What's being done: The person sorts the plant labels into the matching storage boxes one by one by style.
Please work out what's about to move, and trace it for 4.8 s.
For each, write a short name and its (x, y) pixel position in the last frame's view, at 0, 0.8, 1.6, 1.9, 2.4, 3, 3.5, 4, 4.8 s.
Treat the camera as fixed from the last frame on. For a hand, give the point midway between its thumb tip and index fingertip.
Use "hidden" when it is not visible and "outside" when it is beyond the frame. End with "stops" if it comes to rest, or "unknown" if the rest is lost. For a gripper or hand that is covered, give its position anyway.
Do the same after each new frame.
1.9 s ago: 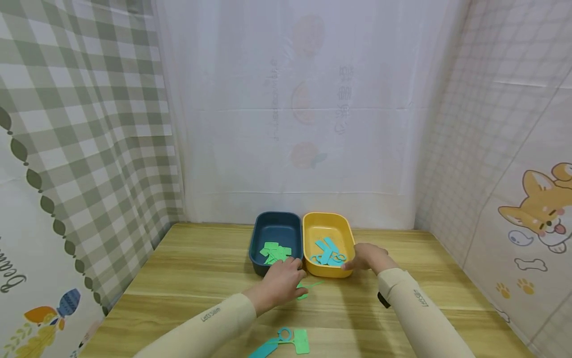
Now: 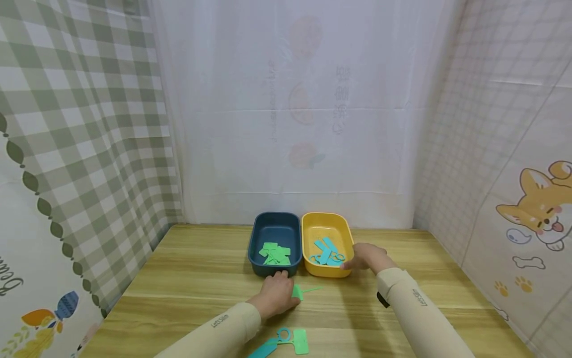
green T-shaped plant label: (299, 293) (297, 295) (299, 296) (299, 289) (289, 264) (270, 249) hidden hidden hidden
left hand: (299, 300) (299, 302) (300, 293) (303, 286) (291, 262) (270, 249) (264, 252) (265, 253) (274, 274)

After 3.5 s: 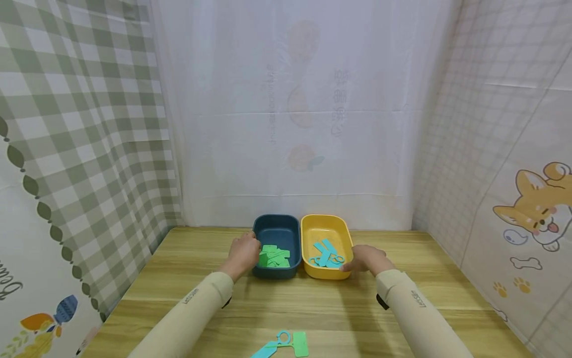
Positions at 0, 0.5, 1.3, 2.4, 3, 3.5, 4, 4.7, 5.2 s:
blue ring-top plant label: (270, 346) (270, 346) (270, 346) (268, 341) (267, 312) (268, 308) (281, 297) (298, 264) (311, 251)
left hand: (263, 254) (264, 255) (273, 276) (270, 338) (258, 319) (259, 315) (270, 304) (290, 273) (306, 255)

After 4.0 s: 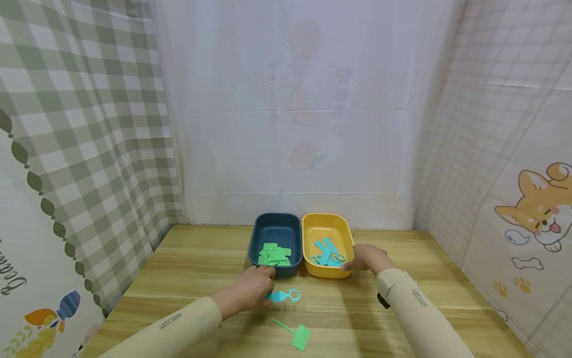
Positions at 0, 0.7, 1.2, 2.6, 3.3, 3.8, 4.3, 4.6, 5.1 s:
blue ring-top plant label: (282, 295) (299, 263) (312, 250) hidden hidden hidden hidden hidden hidden
left hand: (271, 302) (291, 271) (307, 254) (314, 258) (308, 278) (297, 306) (291, 332) stops

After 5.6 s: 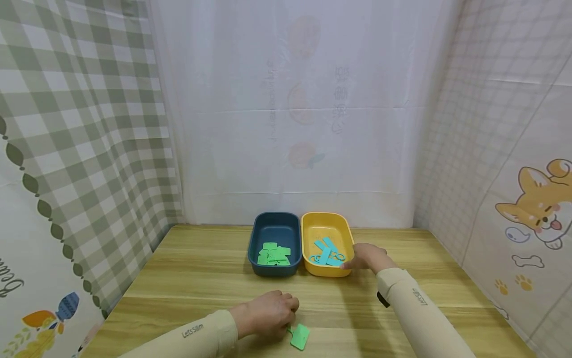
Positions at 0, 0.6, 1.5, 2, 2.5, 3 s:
green T-shaped plant label: (299, 336) (298, 298) (280, 248) (284, 247) hidden hidden
left hand: (289, 330) (283, 298) (269, 253) (276, 253) (282, 248) (278, 246)

